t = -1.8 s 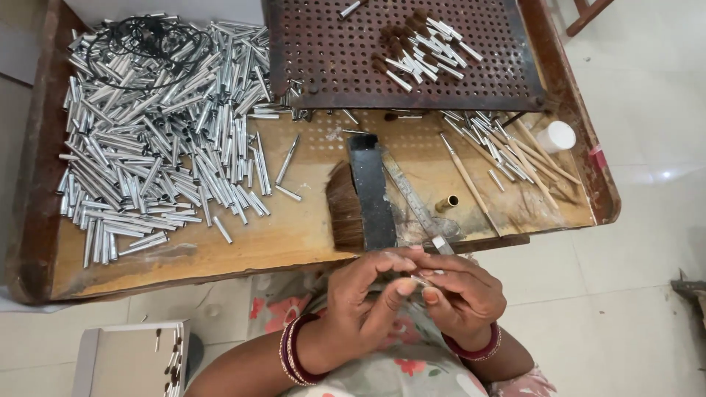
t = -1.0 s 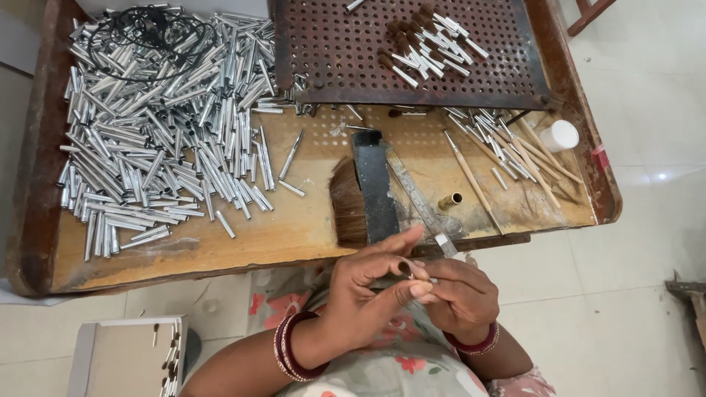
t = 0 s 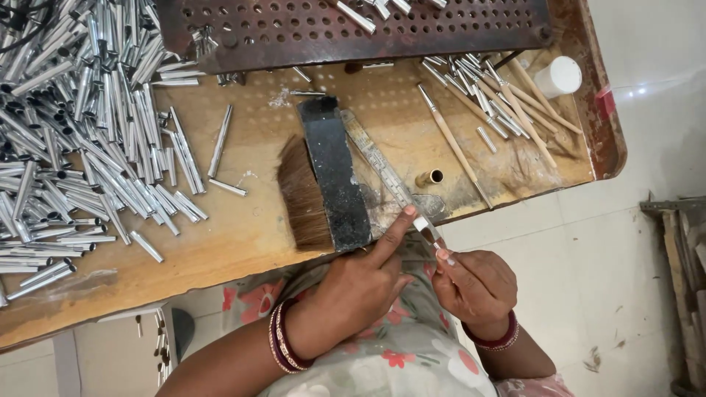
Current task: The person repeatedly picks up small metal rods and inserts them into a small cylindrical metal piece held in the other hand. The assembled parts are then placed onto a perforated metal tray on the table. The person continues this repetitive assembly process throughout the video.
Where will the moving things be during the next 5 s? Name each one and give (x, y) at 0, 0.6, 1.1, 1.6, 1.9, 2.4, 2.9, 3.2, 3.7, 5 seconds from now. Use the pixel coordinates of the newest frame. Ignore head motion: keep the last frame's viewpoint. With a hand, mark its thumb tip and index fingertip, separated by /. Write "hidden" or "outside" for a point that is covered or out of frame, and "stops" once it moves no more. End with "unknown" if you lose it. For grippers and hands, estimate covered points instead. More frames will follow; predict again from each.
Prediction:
silver ferrule with brown bristles: (439, 248) (397, 285) hidden hidden hidden hidden hidden hidden hidden hidden
small tuft of brown bristles: hidden hidden hidden hidden hidden (306, 228) (362, 250) (377, 263) (449, 178) (437, 175)
small brass cylinder cup: (429, 179) (429, 179) (429, 179) (429, 179) (429, 179) (429, 179) (429, 179) (429, 179) (429, 179) (444, 181)
left hand: (409, 283)/(389, 267) (388, 297)/(391, 292) (278, 237)/(262, 199) (317, 309)/(237, 213) (225, 274)/(159, 239) (301, 249)/(292, 231) (314, 279)/(299, 244) (371, 283)/(360, 288) (423, 274)/(409, 226) (249, 251)/(235, 248)
right hand: (444, 258)/(443, 250) (394, 299)/(391, 275) (370, 76)/(386, 33) (331, 267)/(339, 246) (305, 258)/(306, 246) (315, 228)/(324, 223) (377, 259)/(392, 238) (378, 276)/(393, 259) (471, 175)/(471, 171) (423, 185)/(436, 169)

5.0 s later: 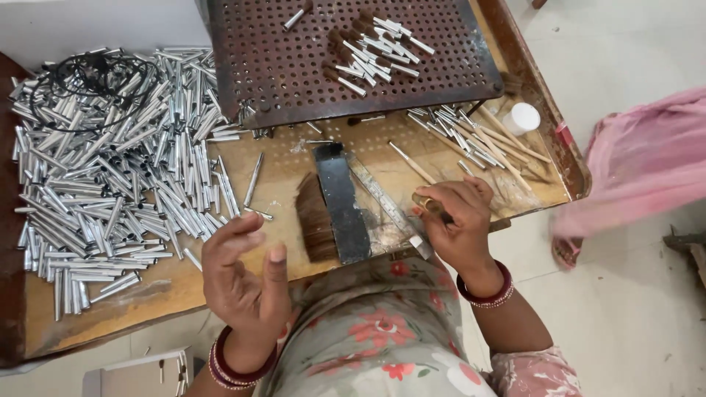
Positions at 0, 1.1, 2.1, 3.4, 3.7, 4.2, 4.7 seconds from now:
small silver ferrule tube: hidden hidden hidden (350, 247) (383, 267) (386, 275) (373, 273)
small tuft of brown bristles: (422, 201) hidden (410, 249) (385, 249) (400, 264) (395, 274) hidden
small brass cylinder cup: (428, 204) (420, 201) (403, 206) stops
left hand: (279, 251)/(268, 252) (283, 247)/(267, 240) (401, 255)/(400, 259) (328, 258)/(335, 228) (363, 272)/(369, 258) (361, 279)/(369, 266) (362, 277)/(363, 269)
right hand: (412, 210)/(420, 195) (410, 207)/(425, 194) (431, 262)/(429, 245) (408, 249)/(406, 242) (418, 260)/(411, 255) (397, 273)/(407, 265) (400, 301)/(404, 253)

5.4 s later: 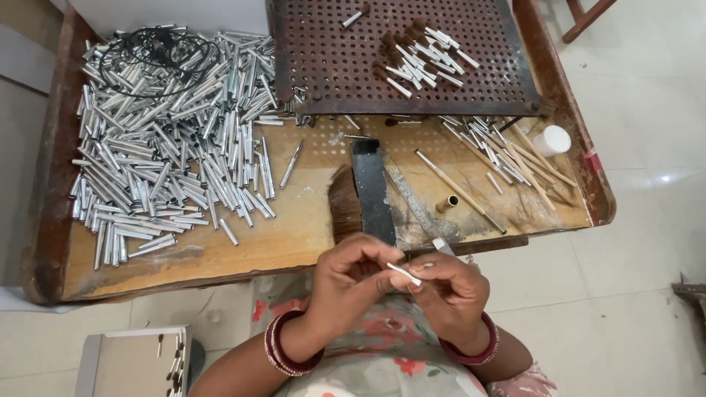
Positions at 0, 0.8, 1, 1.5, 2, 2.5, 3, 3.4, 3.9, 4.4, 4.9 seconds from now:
small silver ferrule tube: (404, 273) (356, 225) (346, 218) (355, 222) (416, 266) (414, 281) (420, 287) (429, 283) (465, 265) (460, 263) (425, 276)
wooden stick with metal tip: (460, 191) (466, 181) (461, 242) (420, 249) (474, 175) stops
left hand: (401, 279)/(399, 263) (357, 230)/(357, 223) (343, 225)/(346, 214) (356, 229)/(357, 222) (412, 267)/(414, 258) (397, 264)/(400, 267) (398, 265)/(406, 270) (426, 286)/(424, 280) (436, 295)/(420, 281) (432, 296)/(414, 281) (427, 281)/(418, 283)
right hand: (420, 285)/(422, 265) (481, 195)/(489, 191) (471, 238)/(480, 236) (433, 256)/(441, 252) (433, 273)/(441, 252) (417, 288)/(426, 274) (419, 293)/(430, 282) (422, 313)/(433, 300) (474, 270)/(472, 265) (469, 273)/(464, 263) (426, 301)/(429, 285)

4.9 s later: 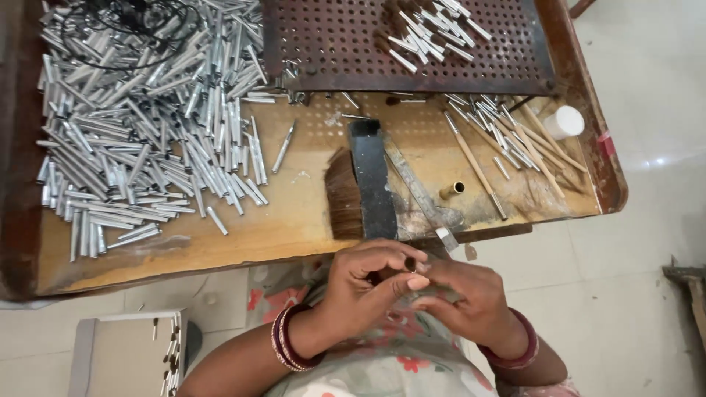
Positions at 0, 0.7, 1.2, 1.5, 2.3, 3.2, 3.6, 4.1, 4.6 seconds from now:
small tuft of brown bristles: hidden hidden hidden (333, 224) (390, 253) (468, 188) (472, 191) hidden hidden
left hand: (421, 279)/(412, 280) (347, 245)/(342, 177) (301, 246)/(267, 195) (324, 243)/(318, 210) (363, 256)/(353, 231) (452, 250)/(457, 191) (448, 204)/(477, 156) (437, 221)/(449, 156) (337, 206)/(323, 206)
right hand: (420, 296)/(423, 280) (392, 206)/(401, 178) (356, 253)/(358, 240) (346, 223)/(356, 226) (402, 257)/(415, 246) (482, 187)/(480, 183) (476, 194)/(475, 191) (441, 233)/(484, 170) (444, 200)/(460, 190)

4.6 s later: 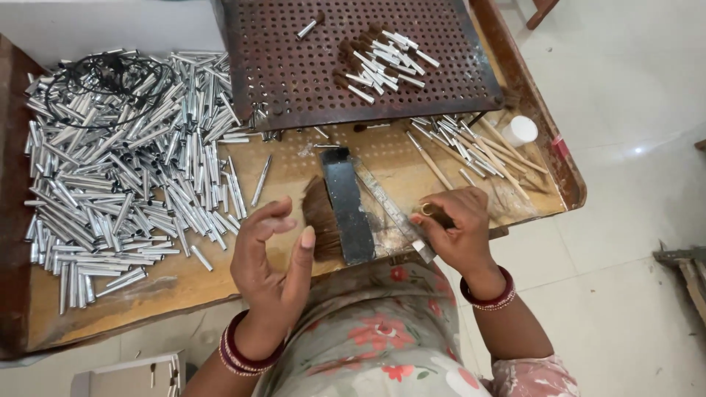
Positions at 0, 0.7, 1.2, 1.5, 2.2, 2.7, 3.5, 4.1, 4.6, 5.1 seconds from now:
small silver ferrule tube: hidden hidden hidden hidden hidden hidden hidden (323, 214) (385, 268) (382, 278)
small tuft of brown bristles: hidden hidden hidden hidden (428, 255) (400, 263) (429, 244) (407, 256) (402, 265) (395, 277)
small brass cylinder cup: (430, 211) (430, 217) (430, 217) (423, 216) (415, 221) stops
left hand: (309, 236)/(296, 238) (302, 232)/(289, 226) (305, 234)/(292, 229) (308, 234)/(292, 228) (417, 263)/(417, 252) (398, 269)/(396, 278) (227, 143)/(231, 135) (290, 219)/(296, 197) (369, 271)/(369, 261) (364, 280)/(366, 270)
right hand: (414, 219)/(427, 207) (411, 224)/(429, 216) (411, 224)/(430, 212) (421, 214)/(429, 206) (450, 257)/(440, 251) (400, 276)/(409, 263) (446, 240)/(447, 233) (421, 250)/(419, 241) (420, 264)/(411, 257) (398, 279)/(404, 268)

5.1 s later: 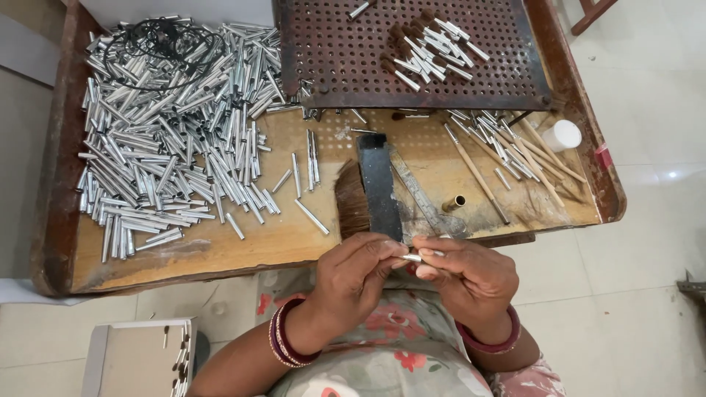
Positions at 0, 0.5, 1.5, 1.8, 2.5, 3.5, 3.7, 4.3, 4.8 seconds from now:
small silver ferrule tube: (410, 257) (408, 258) (421, 261) (461, 233) (373, 230) (360, 227) (395, 247) (417, 274) (413, 270)
wooden stick with metal tip: (477, 172) (477, 172) (477, 172) (477, 172) (477, 172) (452, 227) (459, 178) stops
long silver tube: (312, 216) (312, 216) (312, 216) (306, 217) (270, 174) stops
left hand: (391, 257)/(396, 246) (386, 259)/(391, 250) (357, 249)/(361, 242) (307, 223)/(309, 203) (381, 237)/(378, 229) (363, 234)/(365, 228) (391, 250)/(396, 242) (397, 265)/(404, 263) (404, 268)/(409, 267)
right hand: (426, 260)/(434, 250) (436, 278)/(443, 246) (433, 254)/(437, 246) (477, 243)/(479, 231) (456, 191)/(474, 177) (456, 231)/(463, 225) (457, 226)/(467, 211) (420, 283)/(427, 266) (415, 281)/(427, 270)

